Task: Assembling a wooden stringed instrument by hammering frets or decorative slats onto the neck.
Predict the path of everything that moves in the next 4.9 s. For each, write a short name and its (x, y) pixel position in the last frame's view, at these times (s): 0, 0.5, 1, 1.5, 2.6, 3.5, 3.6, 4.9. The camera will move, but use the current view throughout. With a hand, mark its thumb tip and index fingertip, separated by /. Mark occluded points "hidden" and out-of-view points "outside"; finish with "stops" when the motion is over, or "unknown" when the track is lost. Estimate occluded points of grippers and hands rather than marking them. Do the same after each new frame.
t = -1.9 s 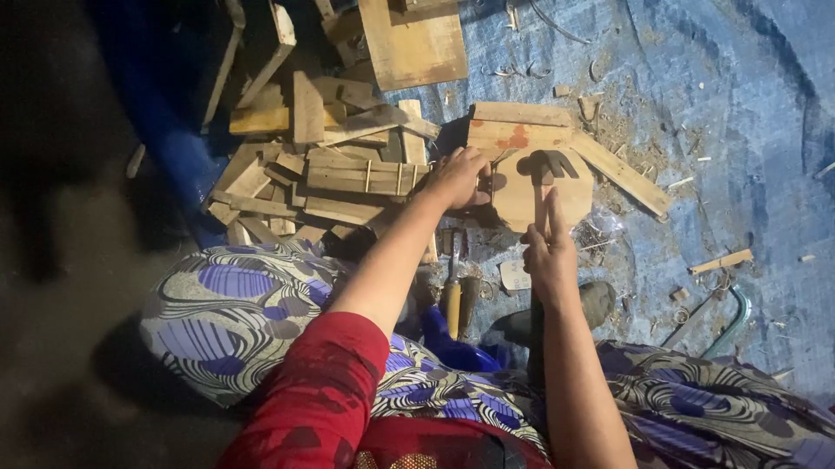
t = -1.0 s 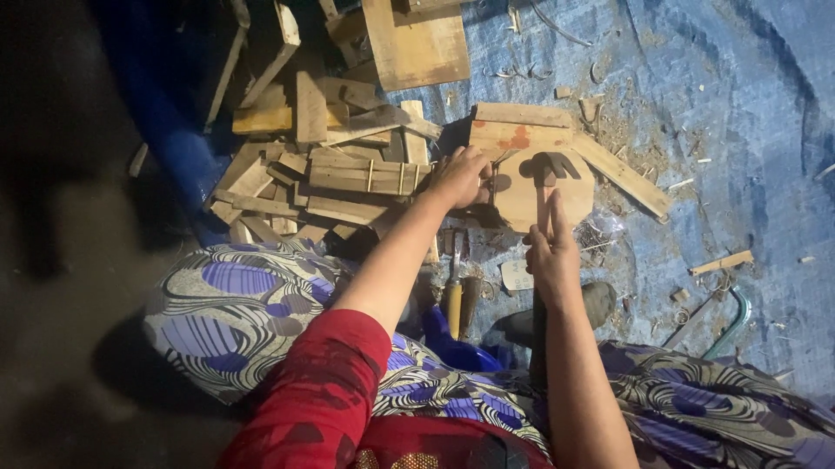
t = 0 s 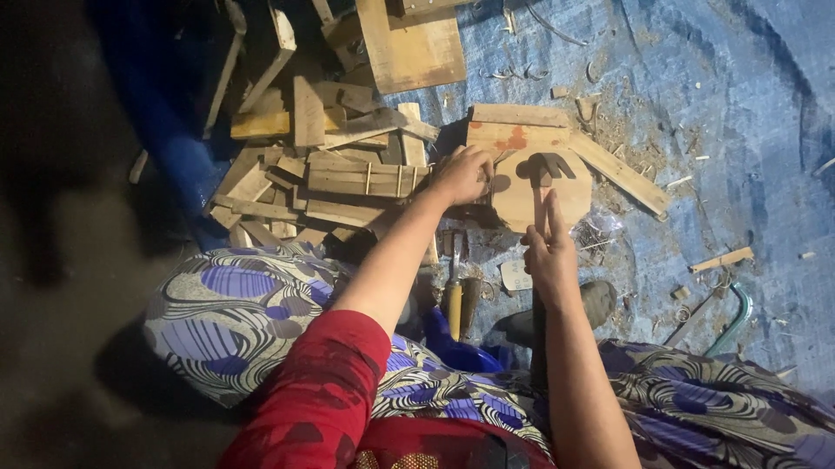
left hand: (483, 183)/(487, 176) (493, 181)/(492, 176) (485, 166)/(481, 171) (484, 169)/(485, 161) (483, 175)/(489, 174) (485, 177)/(487, 176) (485, 177)/(486, 175) (498, 171)/(486, 169)

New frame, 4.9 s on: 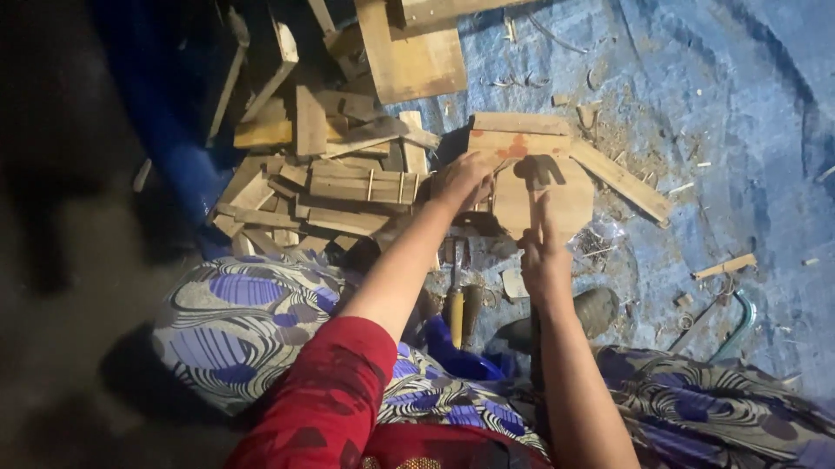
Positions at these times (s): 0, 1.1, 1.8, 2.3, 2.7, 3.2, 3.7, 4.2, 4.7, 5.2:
claw hammer: (536, 198) (549, 215) (543, 217) (545, 217) (545, 215) (538, 209) (515, 202) (515, 201) (514, 201) (533, 204)
left hand: (500, 175)/(488, 172) (481, 156)/(482, 158) (481, 179)/(491, 179) (489, 178)/(496, 176) (485, 180)/(489, 170) (491, 184)/(493, 178) (494, 170)/(497, 164) (495, 184)/(495, 168) (488, 174)/(493, 160) (495, 174)/(498, 178)
right hand: (532, 234)/(549, 193) (544, 246)/(565, 214) (538, 242)/(557, 212) (539, 242)/(560, 212) (537, 240)/(558, 210) (532, 236)/(555, 202) (513, 237)/(525, 199) (510, 237)/(526, 193) (513, 238)/(526, 199) (525, 237)/(547, 203)

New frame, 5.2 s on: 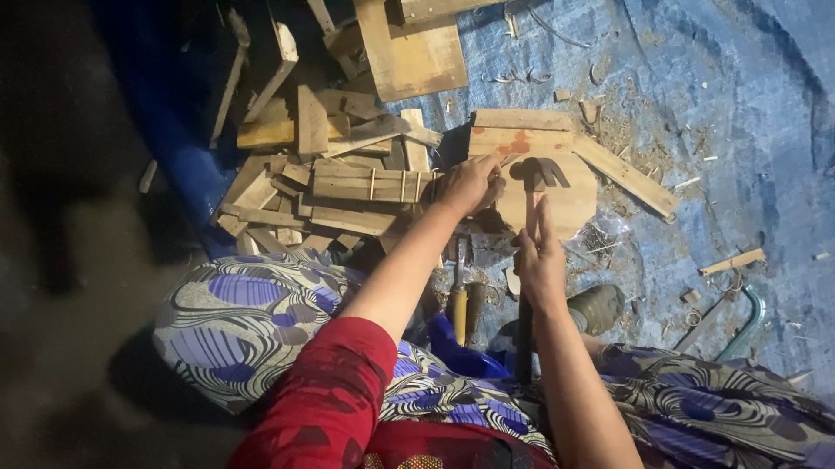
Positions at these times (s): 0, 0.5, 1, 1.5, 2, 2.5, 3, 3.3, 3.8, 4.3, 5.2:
claw hammer: (534, 201) (528, 197) (516, 196) (538, 190) (541, 205) (535, 203) (514, 199) (519, 196) (515, 198) (549, 196) (556, 215)
left hand: (495, 171)/(498, 175) (496, 169)/(493, 178) (491, 173)/(490, 186) (495, 173)/(487, 184) (502, 174)/(489, 175) (486, 180)/(485, 178) (498, 176)/(485, 181) (492, 179)/(483, 181) (496, 177)/(492, 173) (502, 179)/(490, 179) (452, 170)/(433, 179)
right hand: (526, 233)/(547, 199) (523, 233)/(542, 199) (515, 234)/(530, 192) (527, 229)/(552, 187) (538, 238)/(556, 205) (530, 237)/(549, 202) (510, 234)/(522, 190) (515, 234)/(529, 188) (512, 237)/(521, 195) (538, 235)/(562, 191) (551, 245)/(571, 213)

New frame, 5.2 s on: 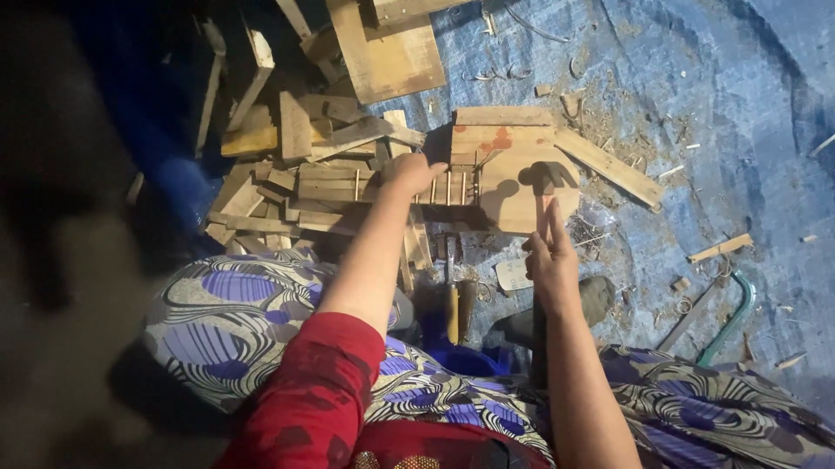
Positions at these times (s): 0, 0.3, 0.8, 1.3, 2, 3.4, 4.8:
wooden stringed instrument with octagonal body: (492, 193) (500, 190) (517, 188) stops
left hand: (440, 166)/(422, 176) (457, 174)/(430, 187) (472, 171)/(448, 186) (468, 155)/(456, 152) (481, 154)/(479, 147) (483, 171)/(491, 169) (493, 175)/(495, 178)

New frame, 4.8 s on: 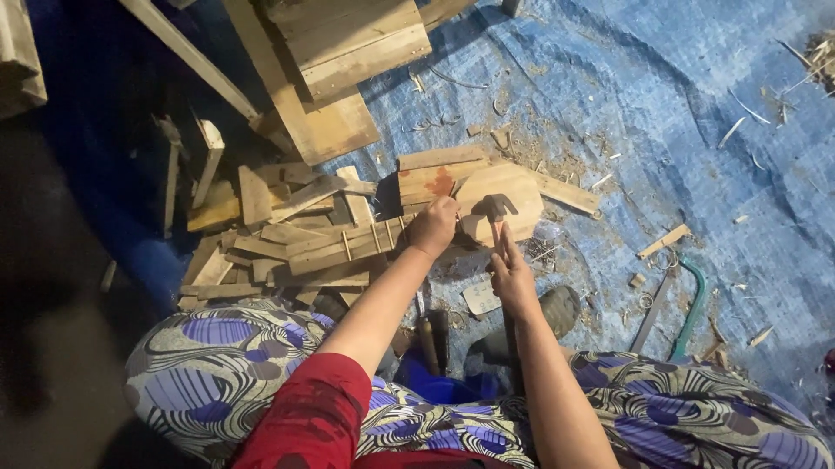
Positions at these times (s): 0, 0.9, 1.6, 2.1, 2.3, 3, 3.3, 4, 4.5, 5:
left hand: (453, 208)/(456, 210) (453, 211)/(455, 212) (455, 212)/(455, 208) (456, 215)/(453, 213) (454, 215)/(454, 214) (458, 215)/(458, 208) (447, 211)/(451, 207) (449, 205)/(452, 201) stops

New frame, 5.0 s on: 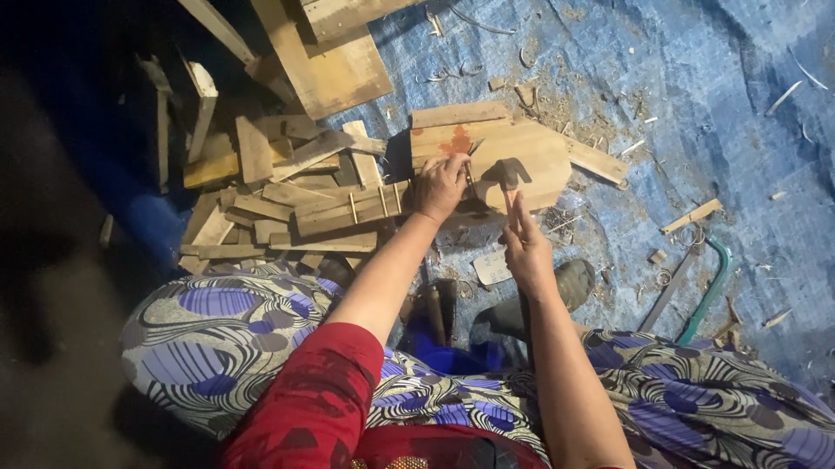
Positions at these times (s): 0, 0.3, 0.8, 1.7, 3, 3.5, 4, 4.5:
left hand: (461, 172)/(466, 160) (453, 163)/(455, 161) (449, 165)/(455, 165) (450, 158)/(449, 156) (461, 131)/(455, 126) (457, 159)/(461, 151) (463, 166)/(465, 160) (470, 171)/(475, 167)

